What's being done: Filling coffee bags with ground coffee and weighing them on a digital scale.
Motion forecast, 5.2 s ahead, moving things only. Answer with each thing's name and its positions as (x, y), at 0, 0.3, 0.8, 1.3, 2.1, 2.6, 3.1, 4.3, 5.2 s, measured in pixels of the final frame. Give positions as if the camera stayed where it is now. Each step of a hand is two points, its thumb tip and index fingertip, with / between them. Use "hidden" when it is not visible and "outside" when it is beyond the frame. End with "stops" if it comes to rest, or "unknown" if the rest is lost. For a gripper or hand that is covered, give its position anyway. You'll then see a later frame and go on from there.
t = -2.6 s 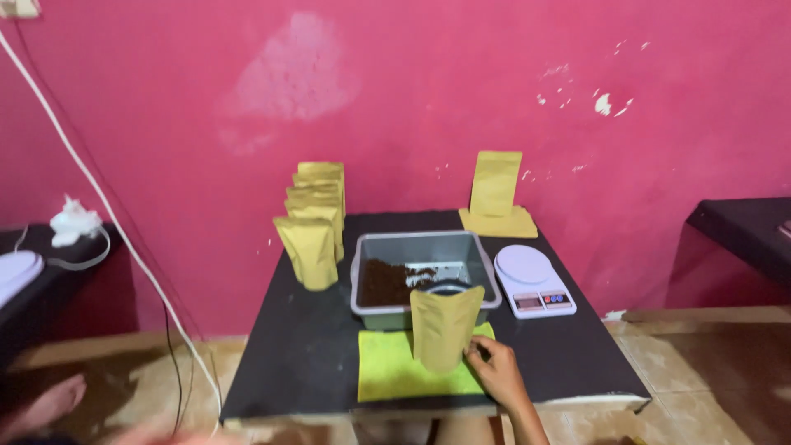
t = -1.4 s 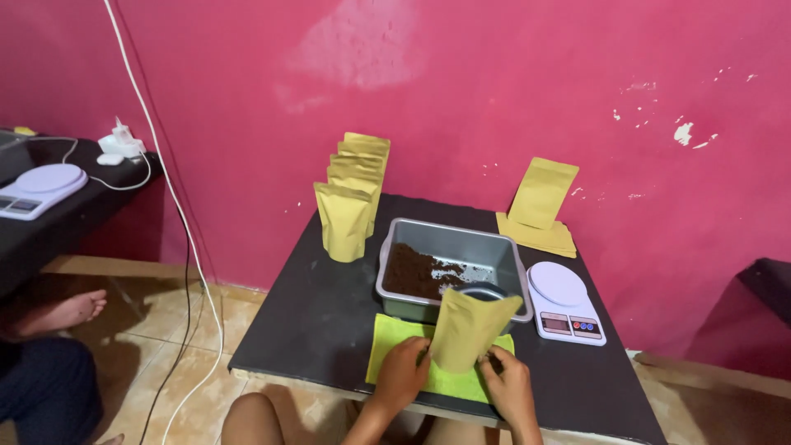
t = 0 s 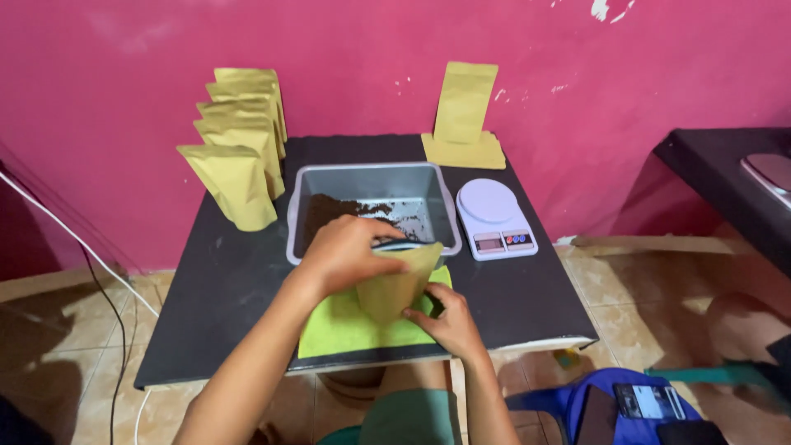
filled kraft coffee pouch: (395, 282) (396, 279) (397, 275) (397, 280) (396, 278) (399, 278) (396, 277) (396, 277) (244, 210)
left hand: (406, 265)/(402, 240) (403, 243)/(406, 243) (403, 245)/(402, 239) (406, 251)/(405, 242) (396, 251)/(393, 243) (390, 251)/(386, 241) (384, 248)/(379, 242) (427, 287)/(344, 275) (281, 246)/(201, 220)
right hand: (407, 315)/(417, 294) (406, 314)/(417, 293) (406, 310)/(417, 290) (407, 312)/(416, 293) (408, 311)/(414, 291) (408, 311)/(416, 292) (408, 311)/(414, 291) (436, 312)/(428, 310) (434, 311)/(416, 290)

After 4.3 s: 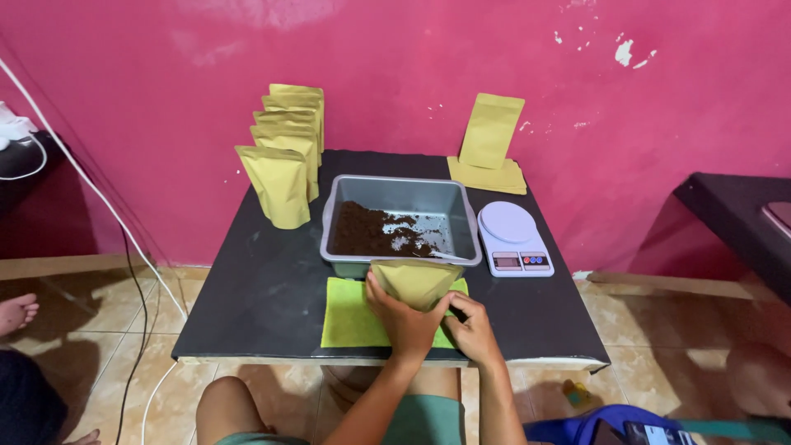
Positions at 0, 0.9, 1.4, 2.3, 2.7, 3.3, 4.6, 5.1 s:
filled kraft coffee pouch: (417, 282) (277, 211) (277, 199) (289, 209) stops
empty kraft coffee pouch: (491, 131) (491, 131) (491, 131) (491, 131) (491, 131) (502, 130) (432, 439) outside
left hand: (446, 293)/(370, 274) (311, 246)/(244, 213) (311, 236)/(242, 202) (313, 239)/(237, 212) (295, 299)/(244, 262) (250, 311)/(253, 291) unknown
right hand: (452, 318)/(445, 316) (450, 317)/(435, 296) (449, 317)/(432, 298) (451, 301)/(451, 289) (521, 173)/(531, 178) (494, 145)/(534, 129) (436, 432)/(423, 412) (422, 439)/(410, 415)

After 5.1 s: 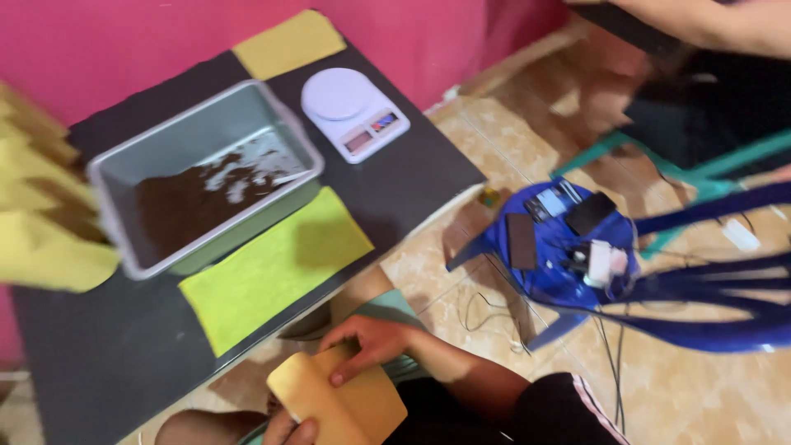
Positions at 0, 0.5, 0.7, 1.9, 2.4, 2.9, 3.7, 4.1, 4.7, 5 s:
empty kraft coffee pouch: (339, 398) (274, 412) outside (167, 404) (194, 382) (193, 371) (166, 352) (164, 352) (206, 313) (232, 315)
left hand: (316, 429)/(314, 393) (273, 405)/(288, 405) (270, 412)/(272, 437) (187, 414)/outside (161, 396)/(115, 427) (150, 388)/(87, 430) (178, 350)/(161, 387) (183, 348)/(144, 355) (111, 285)/(154, 301) (188, 179)/(184, 186)
right hand: (335, 380)/(319, 364) (297, 375)/(283, 336) outside/(248, 400) outside/(168, 372) (256, 410)/(159, 329) (245, 407)/(166, 303) (205, 353)/(228, 357) (217, 326)/(233, 333) (271, 291)/(279, 302) (322, 272)/(343, 293)

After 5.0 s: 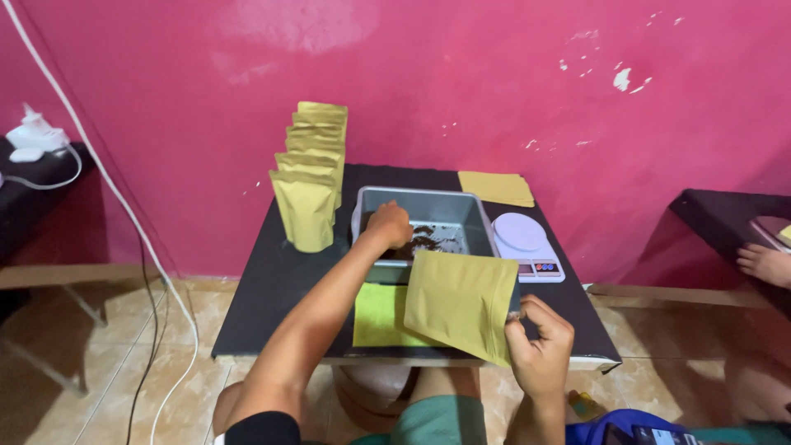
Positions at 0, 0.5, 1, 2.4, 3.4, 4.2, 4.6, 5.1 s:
empty kraft coffee pouch: (460, 304) (455, 312) (415, 328) (356, 324) (341, 238) (336, 239) (337, 242) (336, 245)
white plastic spoon: (461, 262) (461, 262) (461, 262) (461, 262) hidden (410, 238) (430, 259) (434, 243)
left hand: (408, 227)/(399, 229) (442, 316)/(439, 218) (435, 361)/(402, 292) (377, 366)/(350, 269) (320, 198)/(373, 196) (320, 203)/(370, 201) stops
right hand: (516, 317)/(526, 338) (503, 320)/(509, 339) (447, 317)/(446, 334) (391, 404)/(398, 294) (460, 261)/(463, 258) (429, 236)/(424, 237) (433, 257)/(432, 262) (445, 238)/(440, 239)

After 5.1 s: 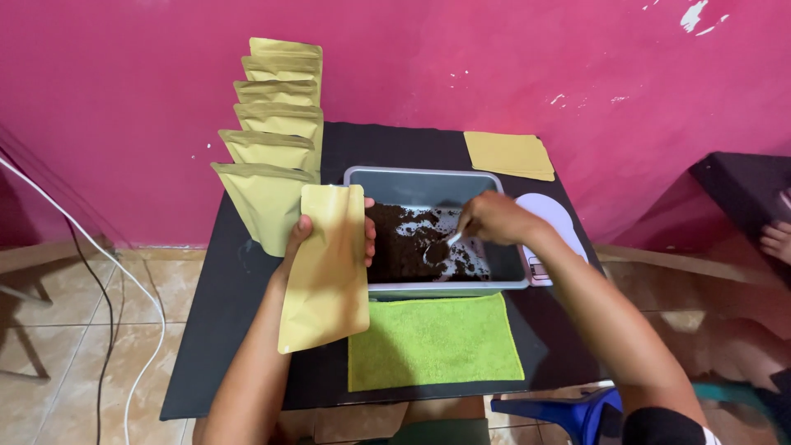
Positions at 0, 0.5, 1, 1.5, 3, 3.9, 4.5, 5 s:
white plastic spoon: (449, 242) (440, 232) (443, 237) (417, 238) (429, 231) (415, 237) (436, 226) (425, 222)
right hand: (462, 236)/(456, 236) (447, 230)/(445, 229) (470, 240)/(475, 237) (434, 237)/(427, 237) (451, 232)/(447, 232) (410, 240)/(405, 234) (443, 217)/(439, 225) (431, 218)/(425, 221)

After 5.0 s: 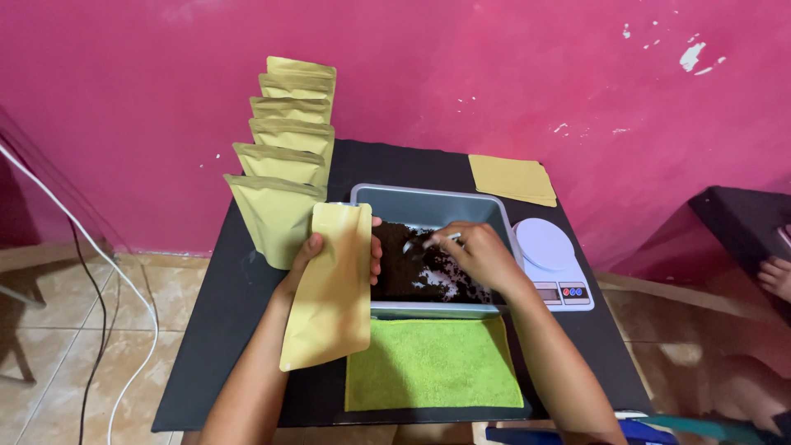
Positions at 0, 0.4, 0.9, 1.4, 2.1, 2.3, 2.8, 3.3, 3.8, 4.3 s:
white plastic spoon: (429, 242) (442, 236) (419, 243) (435, 270) (451, 246) (444, 243) (452, 262) (427, 239) (443, 261) (438, 256)
right hand: (434, 238)/(428, 240) (434, 236)/(434, 241) (429, 248)/(421, 249) (433, 266)/(424, 269) (470, 241)/(466, 239) (457, 240)/(454, 239) (462, 260)/(466, 257) (447, 234)/(444, 237) (458, 262)/(456, 262) (437, 260)/(433, 260)

